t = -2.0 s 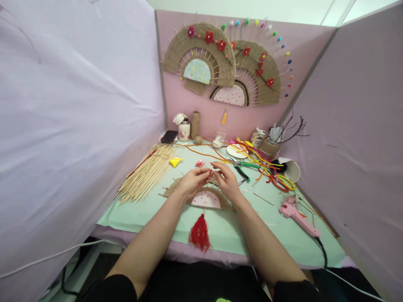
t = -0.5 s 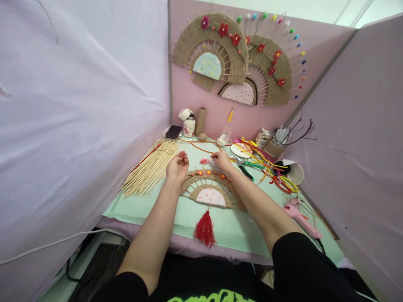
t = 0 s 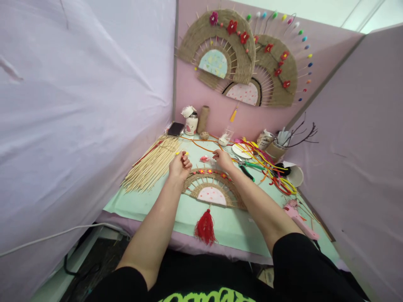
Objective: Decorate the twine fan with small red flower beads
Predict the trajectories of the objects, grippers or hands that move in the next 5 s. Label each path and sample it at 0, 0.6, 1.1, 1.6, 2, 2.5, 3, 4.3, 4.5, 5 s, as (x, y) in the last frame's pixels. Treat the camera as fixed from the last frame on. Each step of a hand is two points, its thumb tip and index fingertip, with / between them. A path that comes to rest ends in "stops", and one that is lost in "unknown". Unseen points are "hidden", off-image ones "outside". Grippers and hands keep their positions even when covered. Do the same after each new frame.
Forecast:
left hand: (184, 152)/(184, 153) (191, 158)/(190, 151) (189, 156)/(191, 151) (186, 152)/(194, 151) (189, 152)/(196, 152) (187, 150)/(198, 149) (183, 149)/(198, 147) (175, 148)/(192, 143) (175, 148)/(191, 143) (172, 148)/(190, 142)
right hand: (217, 158)/(212, 154) (217, 153)/(213, 153) (213, 151)/(213, 150) (199, 167)/(190, 159) (201, 171)/(196, 155) (204, 173)/(197, 157) (202, 173)/(194, 157) (198, 173)/(192, 156) (195, 176)/(187, 160) (197, 170)/(192, 155)

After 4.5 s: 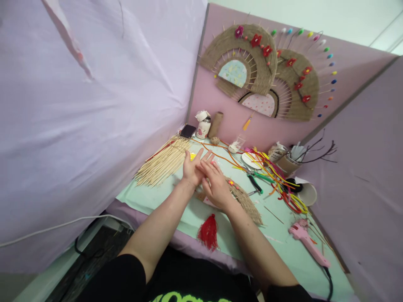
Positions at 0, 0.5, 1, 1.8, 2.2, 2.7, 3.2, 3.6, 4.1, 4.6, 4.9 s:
left hand: (188, 149)/(204, 146) (185, 148)/(202, 144) (175, 144)/(191, 140) (168, 145)/(180, 142) (168, 144)/(180, 143) (168, 145)/(179, 144) (167, 146)/(178, 144) (168, 146)/(178, 145) (169, 147)/(179, 145) (186, 148)/(187, 148) (198, 163)/(198, 162)
right hand: (205, 178)/(198, 162) (207, 172)/(204, 157) (202, 158)/(202, 150) (198, 175)/(193, 168) (199, 174)/(194, 167) (199, 174)/(195, 170) (200, 175)/(195, 172) (203, 177)/(195, 170) (204, 178)/(196, 171) (235, 179)/(231, 169) (236, 219)/(233, 218)

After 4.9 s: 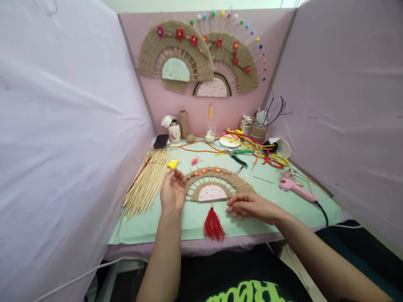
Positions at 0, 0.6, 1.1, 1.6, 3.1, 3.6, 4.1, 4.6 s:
twine fan with red tassel: (212, 184) (212, 184) (210, 178) (212, 169) (183, 140) (202, 160) (193, 174) (192, 180)
left hand: (175, 171)/(175, 170) (182, 203)/(181, 192) (184, 200)/(183, 195) (192, 196)/(193, 191) (180, 155)/(181, 153) (197, 172)/(198, 171) (187, 188)/(188, 184) (183, 195)/(182, 188)
right hand: (231, 204)/(228, 204) (235, 199)/(232, 192) (229, 188)/(225, 187) (222, 186)/(222, 183) (226, 181)/(221, 177) (259, 152)/(257, 151) (222, 133)/(221, 126) (211, 128)/(212, 125)

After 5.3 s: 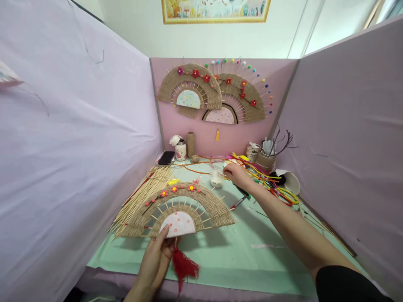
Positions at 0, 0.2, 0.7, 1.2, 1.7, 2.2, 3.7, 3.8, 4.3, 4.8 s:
twine fan with red tassel: (176, 209) (179, 209) (190, 213) (181, 201) (186, 199) (207, 190) (204, 189) (206, 187) (215, 184) (212, 185)
left hand: (170, 228)/(171, 219) (172, 228)/(174, 220) (185, 234)/(187, 231) (174, 223)/(176, 218) (180, 219)/(182, 216) (202, 210)/(204, 208) (198, 208)/(200, 206) (201, 205)/(202, 202) (204, 200)/(204, 198) (195, 200)/(197, 198)
right hand: (224, 172)/(222, 175) (225, 173)/(224, 175) (219, 174)/(214, 173) (218, 180)/(215, 171) (221, 180)/(215, 169) (228, 182)/(227, 179) (240, 175)/(235, 178) (245, 171)/(236, 173) (242, 175)/(241, 175) (238, 180)/(238, 178)

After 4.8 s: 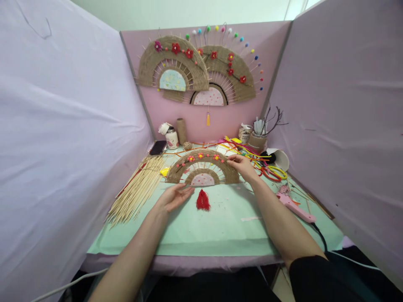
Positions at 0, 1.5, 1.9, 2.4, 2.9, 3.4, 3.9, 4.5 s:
twine fan with red tassel: (202, 169) (202, 169) (203, 168) (202, 168) (201, 169) (195, 166) (193, 166) (197, 164)
tall twine spool: (181, 131) (181, 131) (181, 131) (181, 131) (181, 131) (181, 131) (179, 132) (203, 119)
left hand: (186, 185)/(188, 183) (166, 143)/(166, 142) (193, 130)/(191, 128) (196, 150)/(198, 148) (193, 140)/(194, 140) (186, 157)/(185, 149) (189, 162)/(186, 159) (188, 163)/(190, 167)
right hand: (227, 162)/(227, 161) (234, 156)/(235, 151) (235, 154)/(234, 153) (233, 157)/(231, 156) (230, 158)/(228, 156) (209, 124)/(208, 122) (182, 127)/(178, 122) (210, 112)/(211, 111)

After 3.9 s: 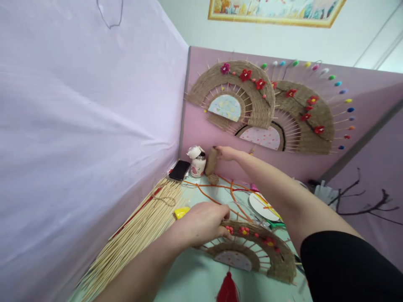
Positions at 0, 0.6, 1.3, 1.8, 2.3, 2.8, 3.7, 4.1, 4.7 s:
twine fan with red tassel: (238, 248) (246, 253) (256, 269) (255, 267) (254, 266) (240, 240) (239, 238) (237, 236) (241, 237)
clear plastic cup of white bits: hidden (240, 223) (240, 223) (240, 223) (252, 224) outside outside stops
tall twine spool: (212, 161) (260, 168) (245, 187) (236, 194) (238, 196) (238, 196) (236, 195) (249, 206) (255, 213)
left hand: (231, 235)/(226, 222) (232, 242)/(232, 248) (248, 263)/(243, 279) unknown
right hand: (218, 157)/(214, 149) (276, 162)/(275, 161) (258, 183)/(256, 182) (247, 189)/(242, 180) (268, 225)/(263, 226) outside (247, 192)/(236, 182) (260, 207)/(257, 207) (274, 217)/(254, 198)

